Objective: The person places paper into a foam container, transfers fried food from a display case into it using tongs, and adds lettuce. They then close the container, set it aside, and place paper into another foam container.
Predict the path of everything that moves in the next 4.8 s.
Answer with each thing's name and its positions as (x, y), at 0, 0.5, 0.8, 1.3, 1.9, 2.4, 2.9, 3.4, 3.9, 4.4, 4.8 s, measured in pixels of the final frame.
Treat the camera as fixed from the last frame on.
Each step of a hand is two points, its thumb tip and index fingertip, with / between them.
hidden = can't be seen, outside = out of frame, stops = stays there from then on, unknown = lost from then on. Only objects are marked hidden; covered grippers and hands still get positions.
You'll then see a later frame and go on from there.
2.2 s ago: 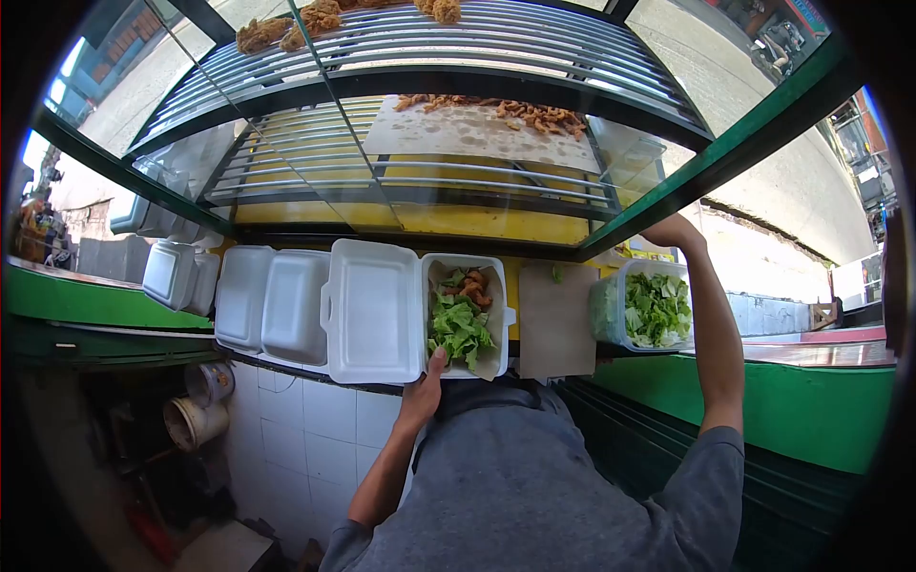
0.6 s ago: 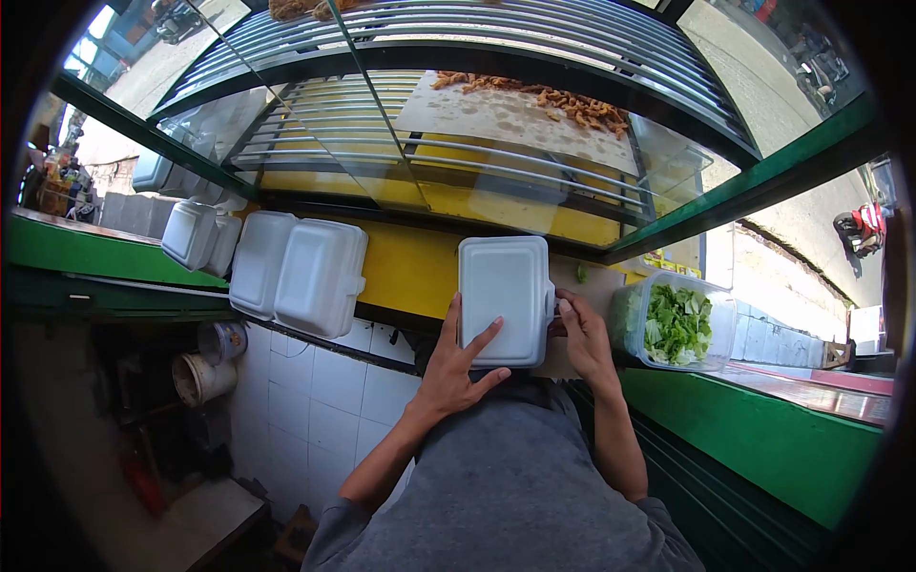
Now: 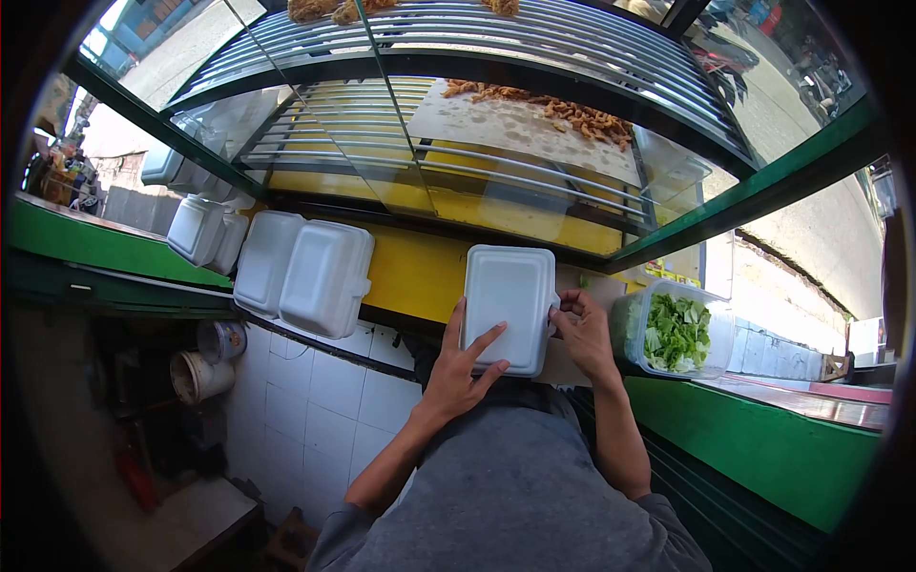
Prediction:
white foam clamshell container with food: (510, 309) (510, 305) (506, 306) (496, 308) (520, 344) (763, 285) (734, 101) (724, 101) (730, 94) stops
left hand: (506, 364)/(506, 328) (500, 355)/(504, 324) (492, 350)/(482, 306) (460, 354)/(442, 322) (468, 348)/(465, 298) (587, 368)/(601, 306) (531, 338)/(533, 299) (537, 331)/(538, 293) (527, 330)/(528, 296) (304, 325)/(310, 321) (284, 328)/(301, 319)
right hand: (552, 310)/(555, 298) (557, 300)/(552, 301) (553, 304)/(547, 302) (539, 259)/(544, 256) (579, 366)/(594, 346) (793, 321)/(781, 310) (774, 120)/(762, 111) (760, 114)/(752, 108) (856, 212)/(845, 197) (343, 301)/(335, 251) (273, 330)/(248, 282)

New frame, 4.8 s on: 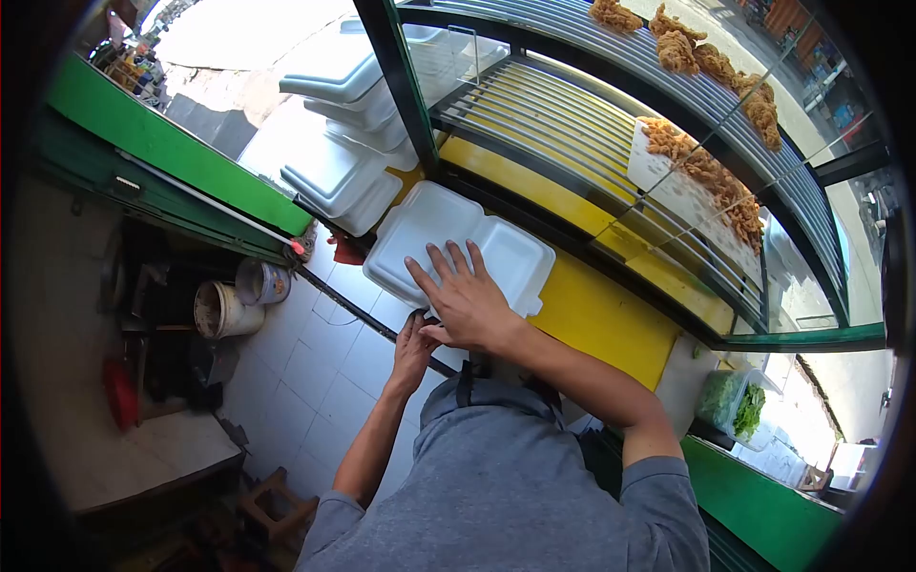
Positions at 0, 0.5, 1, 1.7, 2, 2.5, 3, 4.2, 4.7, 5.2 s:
empty white foam clamshell container: (461, 257) (462, 260) (464, 258) (461, 242) (648, 212) (606, 333) (622, 353) (613, 325) stops
left hand: (416, 318)/(432, 311) (403, 299)/(419, 288) (408, 300)/(374, 275) (412, 296)/(363, 267) (397, 297)/(340, 280) (555, 317)/(569, 292) (569, 315)/(573, 268) (570, 297)/(568, 266) (571, 296)/(566, 263) (581, 298)/(581, 259)
right hand: (425, 325)/(413, 261) (407, 294)/(405, 246) (412, 295)/(399, 253) (428, 268)/(411, 231) (697, 276)/(711, 256) (669, 363)/(687, 328) (691, 376)/(702, 366) (675, 354)/(688, 354) (691, 358)/(693, 364) (690, 376)/(711, 368)

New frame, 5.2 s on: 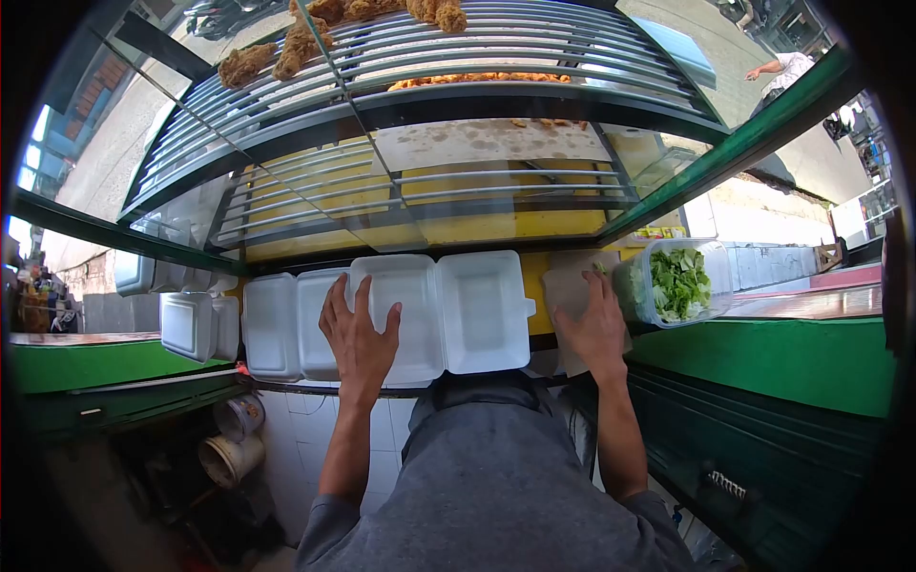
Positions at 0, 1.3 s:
empty white foam clamshell container: (439, 315) (412, 298)
brown paper sheet: (585, 310) (490, 328)
left hand: (391, 310)/(366, 281) (471, 329)/(451, 288)
right hand: (569, 301)/(590, 278) (538, 297)/(540, 295)

